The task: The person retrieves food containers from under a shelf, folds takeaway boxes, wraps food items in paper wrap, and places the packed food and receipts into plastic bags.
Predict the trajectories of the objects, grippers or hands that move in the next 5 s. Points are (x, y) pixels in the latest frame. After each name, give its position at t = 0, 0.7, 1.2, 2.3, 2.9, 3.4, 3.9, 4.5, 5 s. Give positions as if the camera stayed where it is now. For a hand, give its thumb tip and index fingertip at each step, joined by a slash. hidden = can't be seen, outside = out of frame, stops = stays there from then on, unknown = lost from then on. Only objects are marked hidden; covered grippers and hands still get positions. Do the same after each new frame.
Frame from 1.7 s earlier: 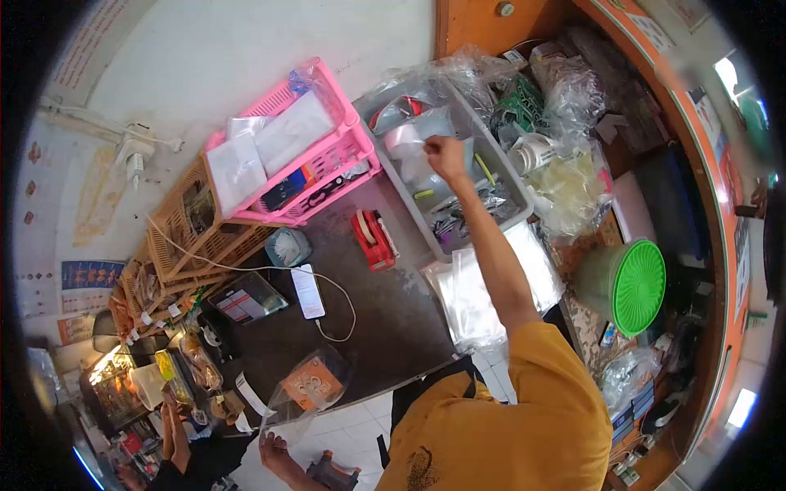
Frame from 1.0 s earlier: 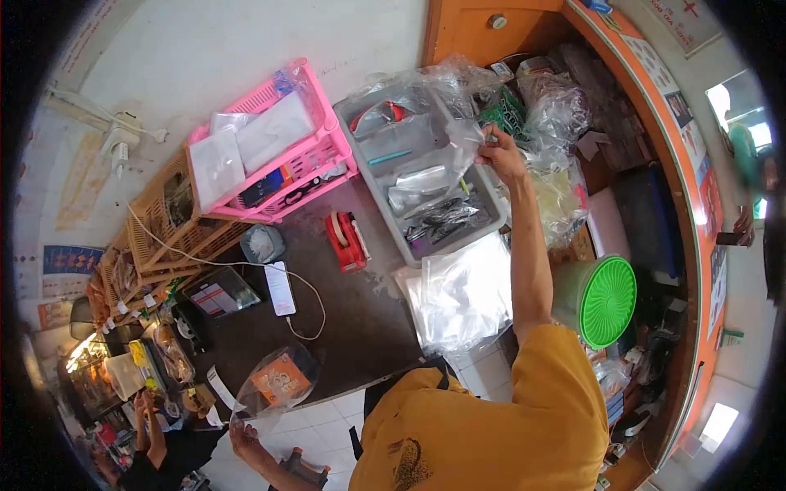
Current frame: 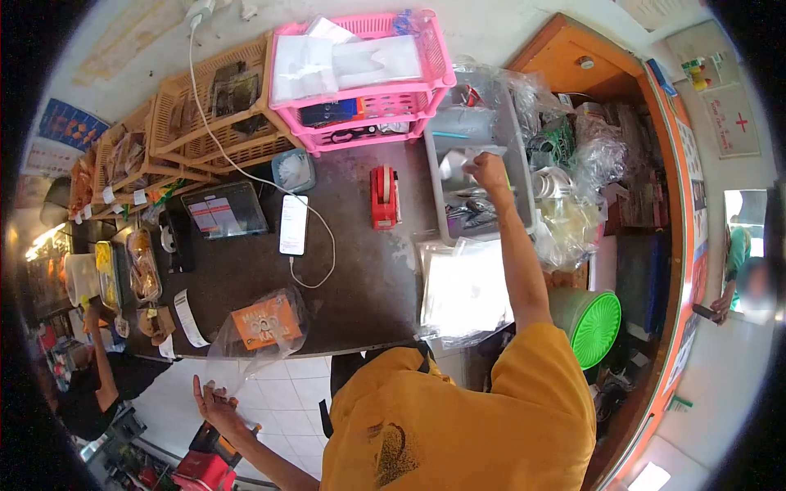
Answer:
orange and dark takeaway box: (267, 322) (267, 322) (267, 322) (266, 324) (262, 321) (267, 370) (213, 406) (198, 409) (238, 415)
clear plastic carrier bag: (255, 333) (257, 336) (242, 350) (255, 335) (245, 330) (253, 378) (200, 409) (188, 411) (227, 423)
small clear cutlery packet: (458, 164) (479, 166) (281, 293) hidden hidden hidden hidden hidden hidden
left hand: (205, 386)/(195, 377) (213, 383)/(204, 372) (201, 369)/(202, 359) (232, 347)/(212, 326) (278, 333)/(264, 315) (235, 376)/(237, 370) (185, 409)/(182, 412) (156, 404)/(153, 401) (182, 405)/(179, 400)
right hand: (467, 170)/(475, 166) (493, 167)/(498, 168) (312, 316)/(293, 303) (290, 349)/(272, 311) (242, 373)/(235, 350) (259, 346)/(257, 340) (207, 417)/(180, 373) (203, 441)/(180, 392) (236, 388)/(226, 372)

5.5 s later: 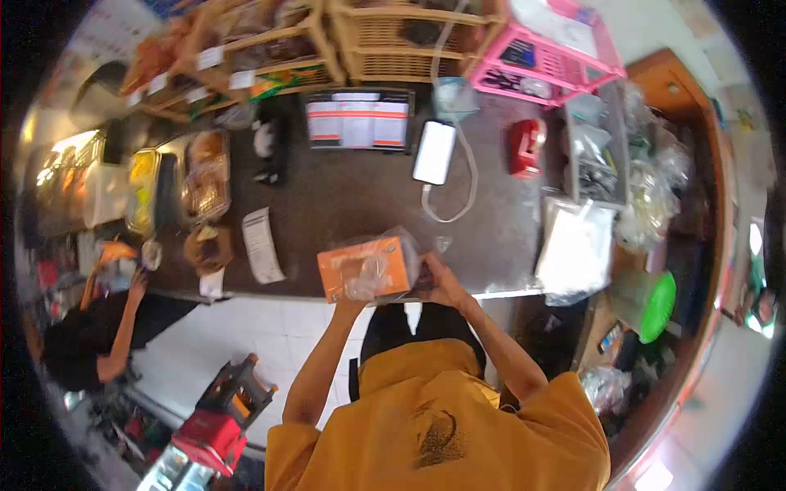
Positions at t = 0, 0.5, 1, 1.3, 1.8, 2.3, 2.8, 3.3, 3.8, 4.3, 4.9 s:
left hand: (368, 278)/(366, 274) (371, 286)/(367, 281) (375, 286)/(371, 280) (377, 287)/(372, 280) (379, 258)/(377, 249) (382, 252)/(381, 252) (379, 287)/(360, 277) (357, 286)/(366, 292) (357, 288)/(366, 290) (352, 286)/(364, 293) (365, 290)/(362, 279)
right hand: (419, 288)/(420, 259) (535, 144)/(542, 149) (459, 93)/(462, 86) (449, 89)/(451, 90) (414, 221)/(413, 220) (415, 251)/(414, 248) (378, 287)/(377, 274) (381, 279)/(382, 275) (379, 268)/(385, 256) (380, 271)/(383, 260) (374, 249)/(367, 244)

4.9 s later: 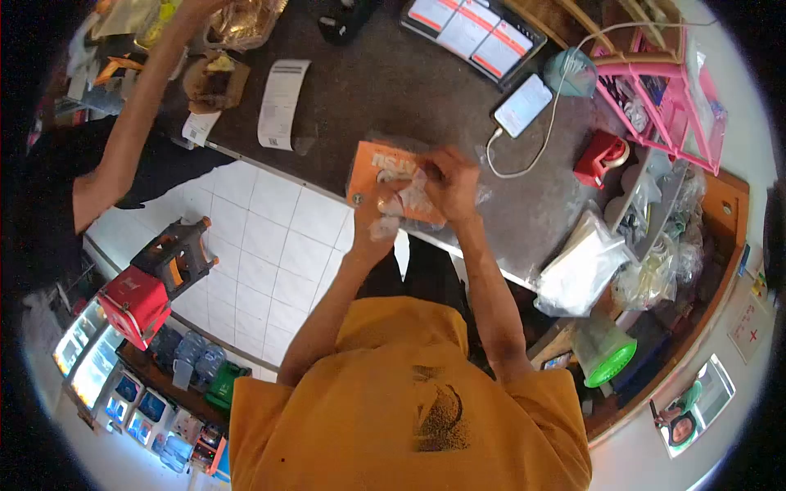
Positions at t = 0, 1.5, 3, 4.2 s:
white printed receipt: (281, 104) (281, 104) (444, 324) (416, 203)
strip of clear tape: hidden (315, 77) (489, 333) hidden
left hand: (394, 207)/(396, 192) (335, 44)/(339, 48) (425, 311)/(430, 309) (413, 17)/(401, 8)
right hand: (428, 165)/(426, 155) (297, 99)/(299, 104) (511, 340)/(516, 347) (445, 220)/(444, 220)

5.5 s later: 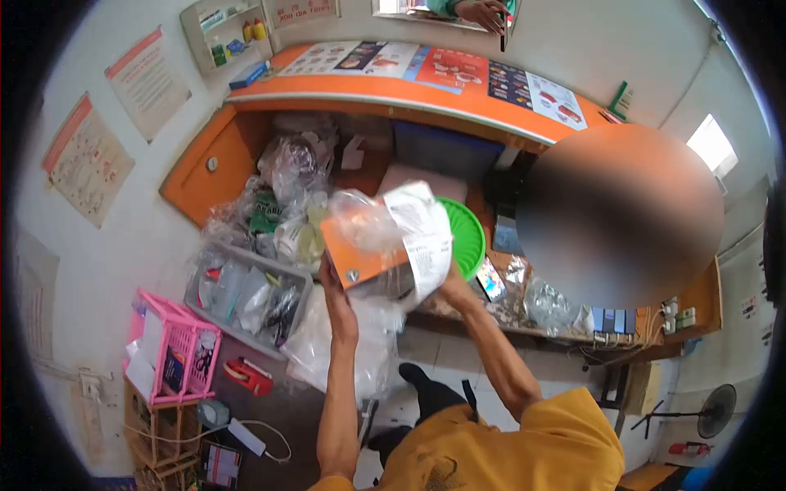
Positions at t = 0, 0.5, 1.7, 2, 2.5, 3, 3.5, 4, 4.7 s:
orange and dark takeaway box: (372, 249) (458, 69) hidden hidden hidden hidden hidden hidden hidden
clear plastic carrier bag: (372, 239) (462, 55) hidden hidden hidden hidden hidden hidden hidden
white printed receipt: (424, 238) (480, 66) hidden hidden hidden hidden hidden hidden hidden
brown paper food box: outside outside outside outside outside (295, 479) (303, 474) (300, 476) (298, 479)
left hand: (334, 274)/(332, 249) (438, 62)/(431, 51) outside outside outside outside outside (315, 488)/(315, 481) (299, 482)/(291, 481)
right hand: (412, 286)/(424, 240) (478, 88)/(490, 61) outside outside outside (297, 467)/(300, 463) (320, 475)/(317, 460) (285, 456)/(284, 450) (298, 473)/(290, 459)

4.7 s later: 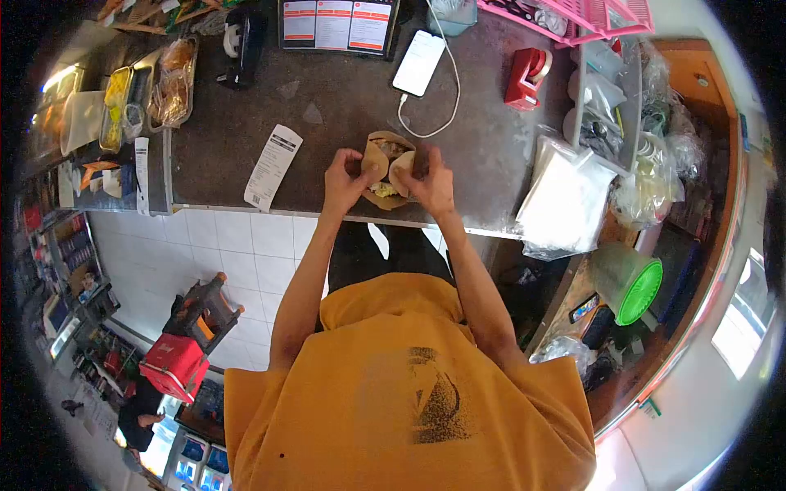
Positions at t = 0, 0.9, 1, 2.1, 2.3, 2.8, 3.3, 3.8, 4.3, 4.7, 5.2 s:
left hand: (372, 168)/(362, 151) (385, 166)/(369, 152) (383, 166)/(369, 153) (383, 165)/(365, 151) (384, 164)/(366, 141) (379, 173)/(384, 152) (387, 163)/(389, 159) (387, 164)/(389, 159) (388, 164)/(393, 155) (387, 166)/(389, 161) (384, 168)/(390, 162)
right hand: (402, 169)/(417, 150) (396, 170)/(411, 144) (397, 167)/(415, 138) (393, 168)/(404, 140) (397, 166)/(392, 141) (394, 214)/(394, 198) (390, 177)/(396, 170) (392, 177)/(398, 172) (394, 175)/(398, 171) (391, 173)/(396, 168) (403, 171)/(401, 166)

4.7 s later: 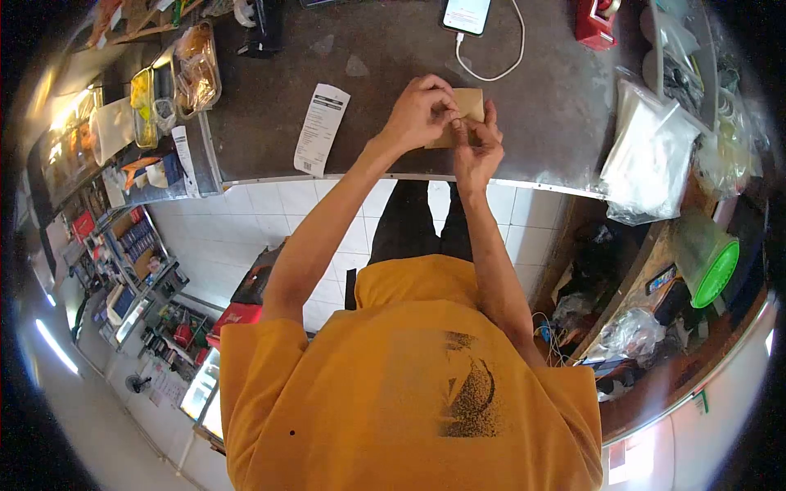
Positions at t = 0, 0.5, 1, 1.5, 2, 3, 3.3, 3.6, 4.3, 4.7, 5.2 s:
brown paper food box: (457, 117) (460, 116) (458, 116) (456, 115) (470, 110) (488, 105) (489, 105) (488, 105) (480, 101) (461, 108) (474, 102)
strip of clear tape: hidden hidden hidden hidden hidden (599, 54) (607, 49) (604, 50) (501, 99) (467, 95) (476, 110)
left hand: (451, 115)/(452, 110) (448, 118)/(454, 111) (449, 119)/(451, 99) (453, 149)/(452, 114) (470, 141)/(468, 108) (489, 136)/(485, 103) (489, 136)/(486, 103) (488, 136)/(485, 103) (480, 139)/(481, 108) (474, 138)/(472, 103) (470, 142)/(473, 95)
right hand: (457, 124)/(462, 118) (471, 121)/(467, 115) (466, 129)/(490, 114) (609, 48)/(621, 55) (628, 47)/(617, 51) (599, 57)/(611, 84) (607, 54)/(617, 81) (604, 52)/(617, 76) (500, 91)/(512, 107) (474, 76)/(488, 83) (493, 102)/(499, 112)

